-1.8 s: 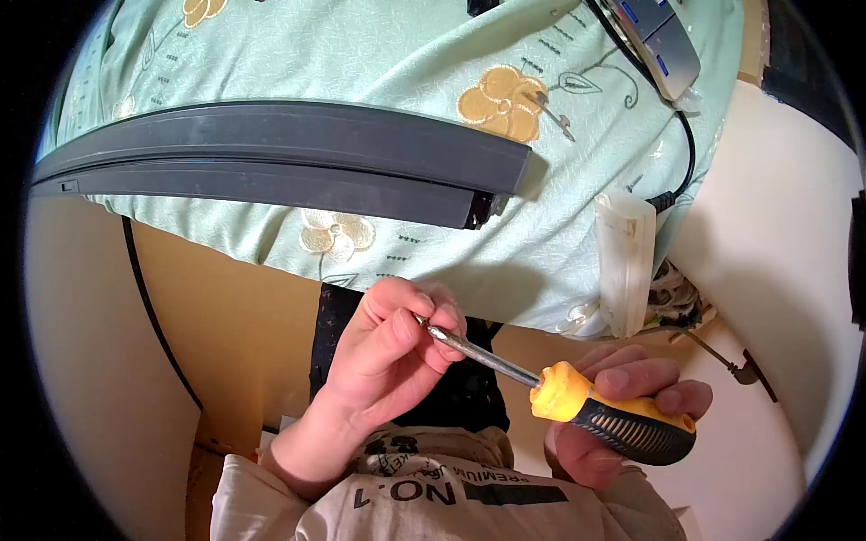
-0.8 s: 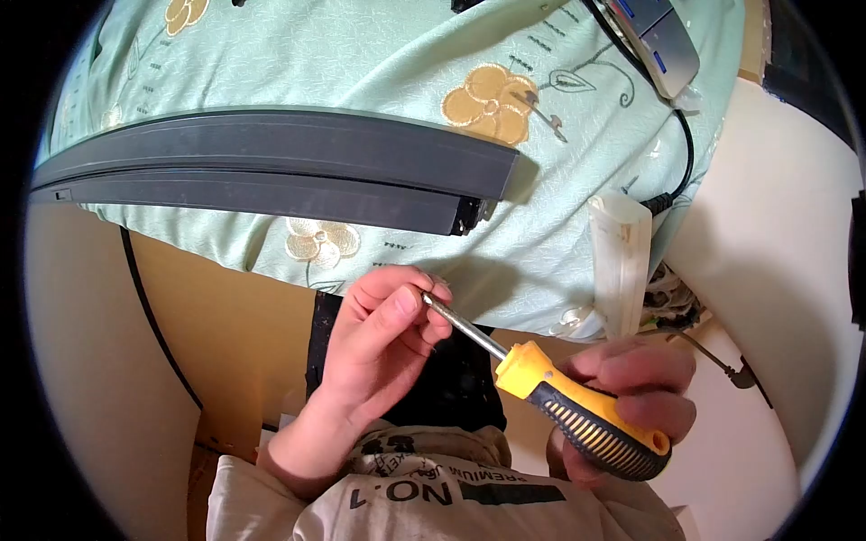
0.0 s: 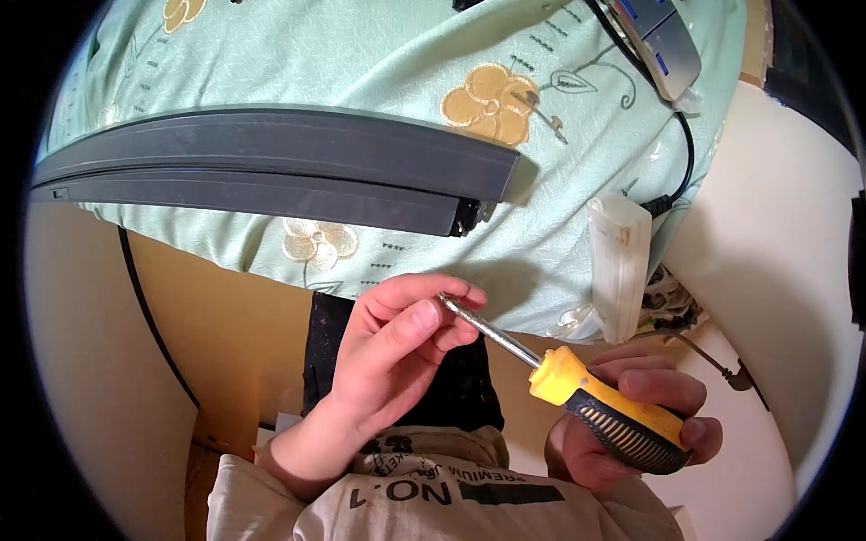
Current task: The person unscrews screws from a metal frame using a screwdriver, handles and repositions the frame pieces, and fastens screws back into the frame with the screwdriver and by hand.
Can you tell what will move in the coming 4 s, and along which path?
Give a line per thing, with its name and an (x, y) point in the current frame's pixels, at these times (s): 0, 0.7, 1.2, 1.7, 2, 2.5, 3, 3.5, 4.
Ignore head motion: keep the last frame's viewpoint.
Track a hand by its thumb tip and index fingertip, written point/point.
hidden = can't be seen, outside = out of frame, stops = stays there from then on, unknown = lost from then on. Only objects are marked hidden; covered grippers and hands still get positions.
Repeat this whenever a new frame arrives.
yellow and black screwdriver: (576, 388) (575, 388) (589, 380) (555, 295) (539, 288) (548, 277) (537, 276) (531, 265) (509, 267)
small silver screw: (442, 298) (443, 309) (462, 284) (465, 207) (455, 205) (460, 200) (453, 198) (442, 197) (430, 199)
left hand: (413, 309)/(452, 281) (423, 310)/(447, 294) (378, 284)/(429, 271) (382, 278)/(403, 231) (380, 280)/(402, 233) unknown
right hand: (598, 490)/(702, 424) (599, 494)/(709, 423) (607, 496)/(717, 418) (572, 427)/(690, 343) (552, 409)/(667, 331) (565, 408)/(679, 324) (565, 395)/(698, 327) (569, 437)/(723, 346) (558, 453)/(718, 359)

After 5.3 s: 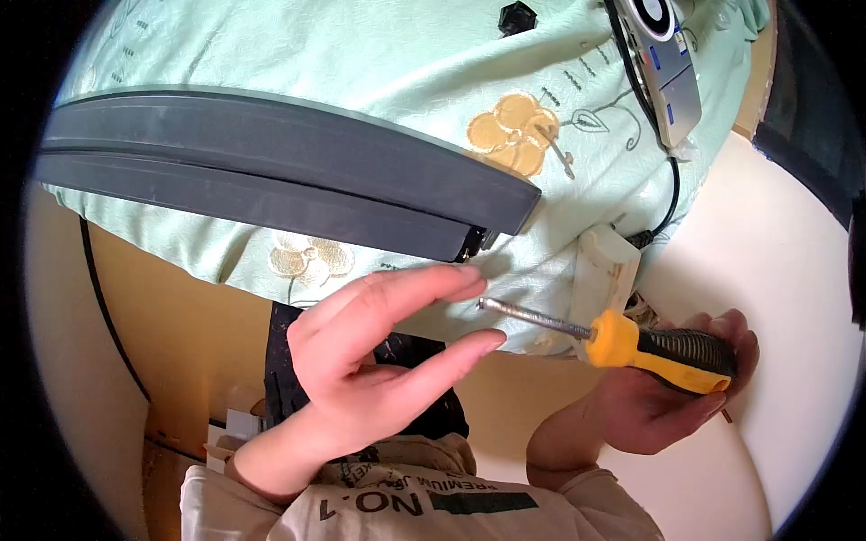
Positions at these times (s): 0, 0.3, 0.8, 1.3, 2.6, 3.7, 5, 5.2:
yellow and black screwdriver: (628, 344) (625, 348) (615, 356) (610, 367) (587, 310) (543, 326) (565, 309) (532, 323)
small silver screw: (480, 304) (477, 317) (470, 348) (472, 363) (483, 232) (474, 232) (474, 232) (449, 257)
left hand: (474, 338)/(452, 273) (465, 332)/(461, 302) (464, 356)/(466, 336) (466, 376)/(449, 356) (406, 244)/(391, 144) (400, 247)/(392, 156) (399, 239)/(398, 162) (400, 240)/(399, 162)
right hand: (721, 422)/(754, 333) (721, 400)/(753, 313) (707, 404)/(749, 320) (705, 389)/(744, 314) (661, 407)/(741, 353) (583, 480)/(716, 384) (619, 472)/(745, 378) (601, 439)/(709, 389)

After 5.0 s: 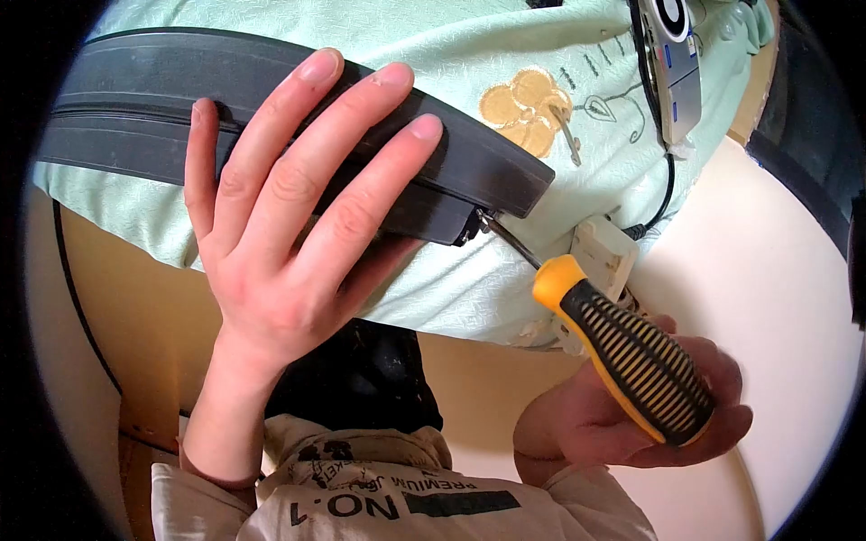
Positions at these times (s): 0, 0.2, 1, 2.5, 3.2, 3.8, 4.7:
yellow and black screwdriver: (578, 302) (552, 316) (597, 349) (630, 298) hidden hidden hidden
small silver screw: (482, 215) (460, 241) (453, 307) hidden hidden hidden hidden
left hand: (396, 219)/(411, 129) (398, 220)/(412, 129) (419, 325)/(411, 262) (442, 342)/(451, 325) (308, 527)/(310, 522) unknown
right hand: (640, 468)/(751, 373) (627, 437)/(729, 383) (693, 455)/(744, 365) (590, 352)/(640, 317) unknown

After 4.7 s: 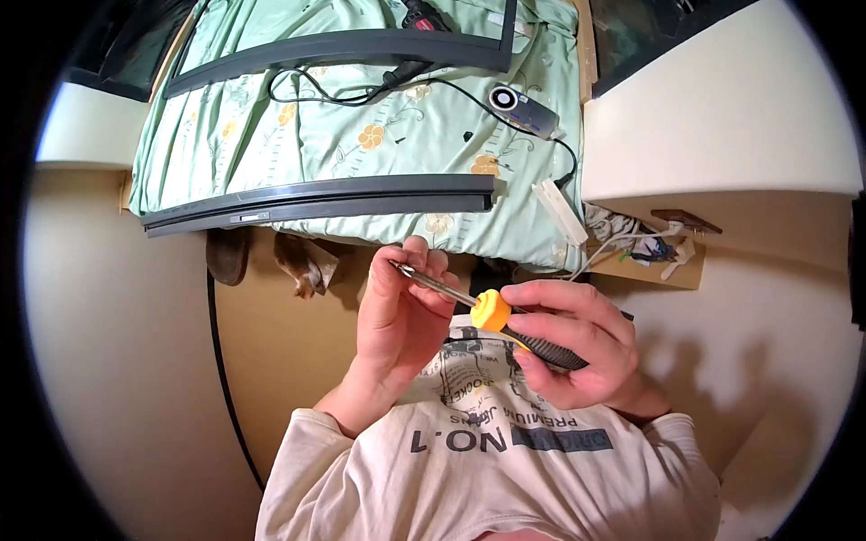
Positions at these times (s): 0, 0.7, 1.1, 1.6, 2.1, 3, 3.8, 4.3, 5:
yellow and black screwdriver: (501, 316) (521, 257) (555, 236) (613, 206) (549, 201) (520, 206) (505, 197) stops
small silver screw: (395, 264) (421, 223) (457, 199) (541, 168) (508, 196) (491, 201) (482, 194) stops
left hand: (369, 267)/(394, 261) (401, 227)/(425, 219) (438, 203)/(460, 194) (492, 207)/(501, 193) (450, 198)/(455, 197) (465, 215)/(459, 174) (463, 213)/(459, 176) (465, 209)/(462, 175) (469, 204)/(464, 173)
right hand: (525, 342)/(517, 315) (544, 306)/(575, 253) (577, 289)/(624, 245) (635, 246)/(667, 210) (561, 214)/(586, 188) (540, 210)/(520, 190) (506, 201)/(521, 169) (494, 212)/(513, 164) (500, 199)/(516, 167)

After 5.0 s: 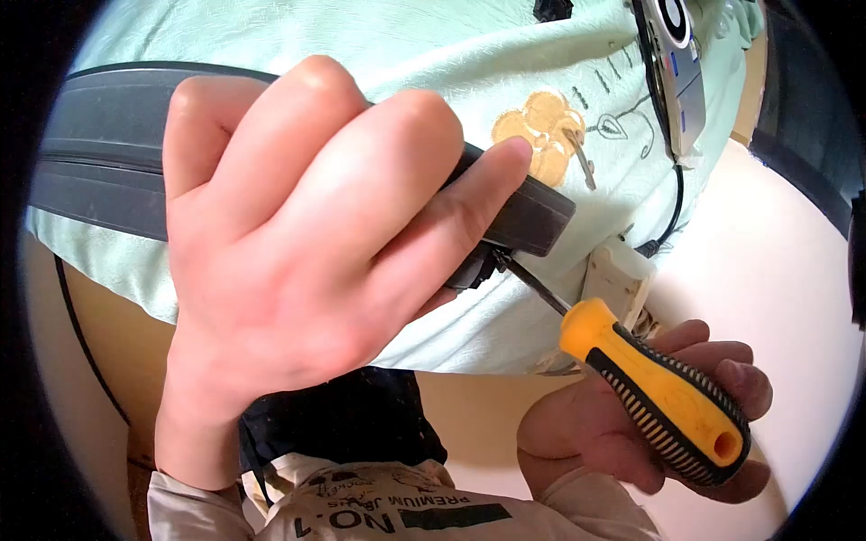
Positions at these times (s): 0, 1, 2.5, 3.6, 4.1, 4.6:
yellow and black screwdriver: (606, 346) (609, 347) (615, 352) (611, 380) (592, 361) (606, 340)
small silver screw: (498, 254) (500, 261) (509, 260) (498, 287) (473, 279) (472, 272)
left hand: (442, 288)/(492, 146) (443, 275)/(512, 145) (448, 273)/(521, 139) (468, 376)/(475, 367) (445, 374)/(455, 364) (447, 376)/(463, 356)
right hand: (649, 500)/(777, 448) (688, 485)/(791, 429) (664, 483)/(786, 435) (628, 509)/(717, 403) (625, 421)/(682, 389) (646, 417)/(714, 344)

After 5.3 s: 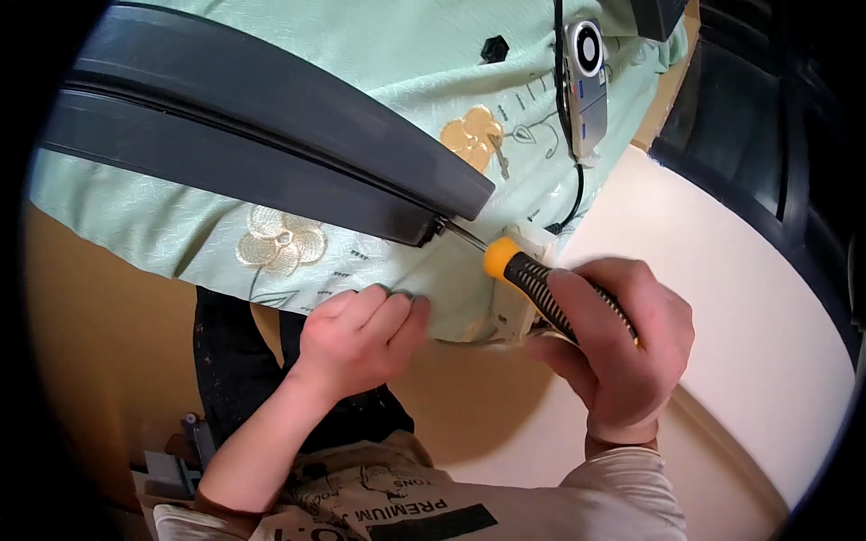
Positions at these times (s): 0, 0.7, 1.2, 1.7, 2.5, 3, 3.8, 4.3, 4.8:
yellow and black screwdriver: (517, 268) (465, 286) (457, 265) (494, 252) (497, 244) (497, 244) (497, 244) (497, 244) hidden
long dark gray metal frame piece: (233, 115) (233, 115) (233, 115) (233, 115) (233, 115) (233, 115) (187, 95) (205, 92) (204, 164)
left hand: (399, 321)/(410, 306) (408, 308)/(419, 301) (411, 308)/(415, 301) (354, 254)/(409, 186) (357, 220)/(403, 127) (376, 290)/(403, 331) (243, 179)/(325, 95) (281, 177)/(316, 121) (125, 253)/(189, 94)
right hand: (535, 329)/(558, 297) (538, 295)/(560, 260) (476, 280)/(468, 255) (485, 263)/(496, 246) (435, 244)/(459, 234) (411, 389)/(408, 364) (429, 219)/(481, 119) (431, 212)/(467, 135) (475, 264)/(543, 199)

